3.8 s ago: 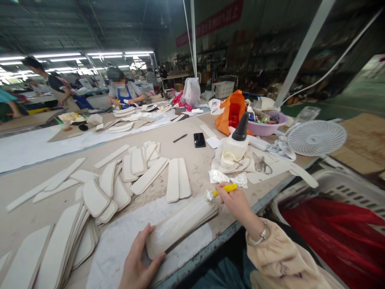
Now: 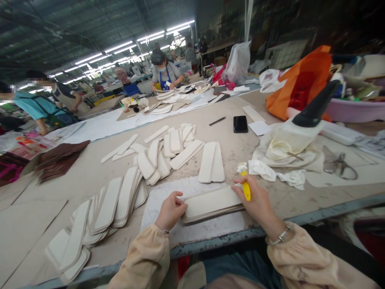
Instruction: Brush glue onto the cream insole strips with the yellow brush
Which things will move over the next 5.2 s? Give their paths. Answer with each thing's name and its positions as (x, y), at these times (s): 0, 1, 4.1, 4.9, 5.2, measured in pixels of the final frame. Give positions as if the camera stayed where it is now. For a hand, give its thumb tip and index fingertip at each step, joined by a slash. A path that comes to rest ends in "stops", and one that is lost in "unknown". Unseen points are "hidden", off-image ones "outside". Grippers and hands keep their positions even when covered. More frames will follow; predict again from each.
yellow glue brush: (245, 185) (216, 204) (264, 205) (260, 200) (262, 200)
cream insole strip: (212, 202) (209, 203) (211, 198) (205, 195) (206, 196)
left hand: (185, 205)/(183, 196) (188, 202)/(184, 199) (184, 182)/(178, 176) (180, 179)/(175, 176) (169, 180)/(163, 175)
right hand: (235, 186)/(239, 184) (211, 220)/(214, 212) (245, 210)/(252, 205) (243, 202)/(250, 202) (244, 204)/(252, 203)

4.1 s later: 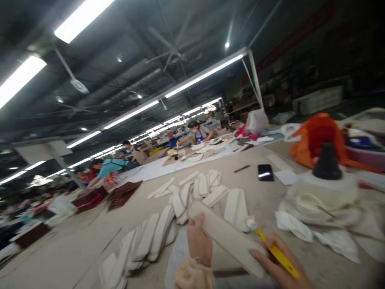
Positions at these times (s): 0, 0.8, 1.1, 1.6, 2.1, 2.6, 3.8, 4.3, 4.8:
yellow glue brush: (276, 252) (273, 248) (274, 247) (282, 239) (282, 235) (271, 237) (270, 245) (273, 234) (288, 234)
cream insole strip: (227, 238) (224, 235) (224, 236) (228, 234) (233, 246) (230, 247) (232, 247) (229, 240) (228, 236)
left hand: (203, 213)/(200, 209) (201, 213)/(198, 211) (194, 212)/(190, 209) (201, 221)/(197, 216) (205, 243)/(203, 247) (207, 247)/(203, 253) (208, 246)/(204, 255) (206, 235)/(202, 238) (199, 233)/(196, 240)
right hand: (256, 253)/(265, 252) (255, 246)/(265, 250) (256, 248)/(267, 250) (264, 237)/(277, 239) (264, 233)/(276, 233) (261, 235)/(262, 232) (258, 245)/(262, 239) (260, 239)/(267, 233) (270, 232)/(283, 235)

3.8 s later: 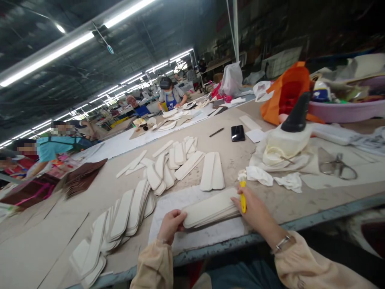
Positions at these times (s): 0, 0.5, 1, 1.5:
yellow glue brush: (243, 197) (249, 189) (265, 188) (269, 187)
left hand: (188, 212)/(185, 219) (185, 206)/(182, 208) (178, 206)/(175, 212) (183, 209)/(181, 215)
right hand: (234, 199)/(236, 193) (237, 196)/(243, 189) (250, 190)/(260, 190) (252, 188)/(262, 189)

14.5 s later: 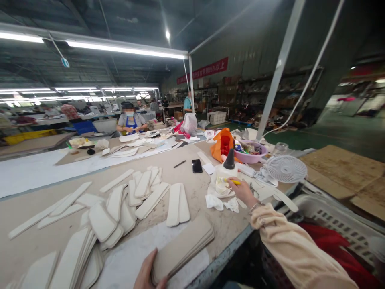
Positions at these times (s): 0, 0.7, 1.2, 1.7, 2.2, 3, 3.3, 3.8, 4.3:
yellow glue brush: (233, 182) (191, 239) (182, 243) (215, 218) (184, 247) (220, 218) (205, 232) (185, 250) (181, 253)
right hand: (229, 181)/(227, 182) (191, 231)/(191, 238) (181, 237)/(182, 244) (213, 213)/(214, 219) (183, 240)/(185, 247) (217, 215)/(218, 220) (202, 235)/(201, 234) (183, 245)/(183, 254) (180, 248)/(180, 255)

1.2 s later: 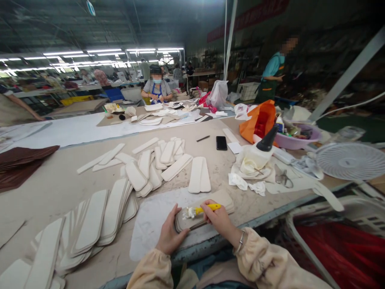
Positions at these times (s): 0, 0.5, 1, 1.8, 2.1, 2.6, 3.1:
yellow glue brush: (203, 210) (239, 196) (205, 213) (245, 197) (226, 206) (207, 215) (202, 217)
right hand: (203, 204)/(203, 210) (238, 191)/(237, 196) (205, 207)/(206, 213) (243, 194)/(241, 199) (223, 207)/(222, 206) (205, 211)/(204, 218) (202, 213)/(201, 218)

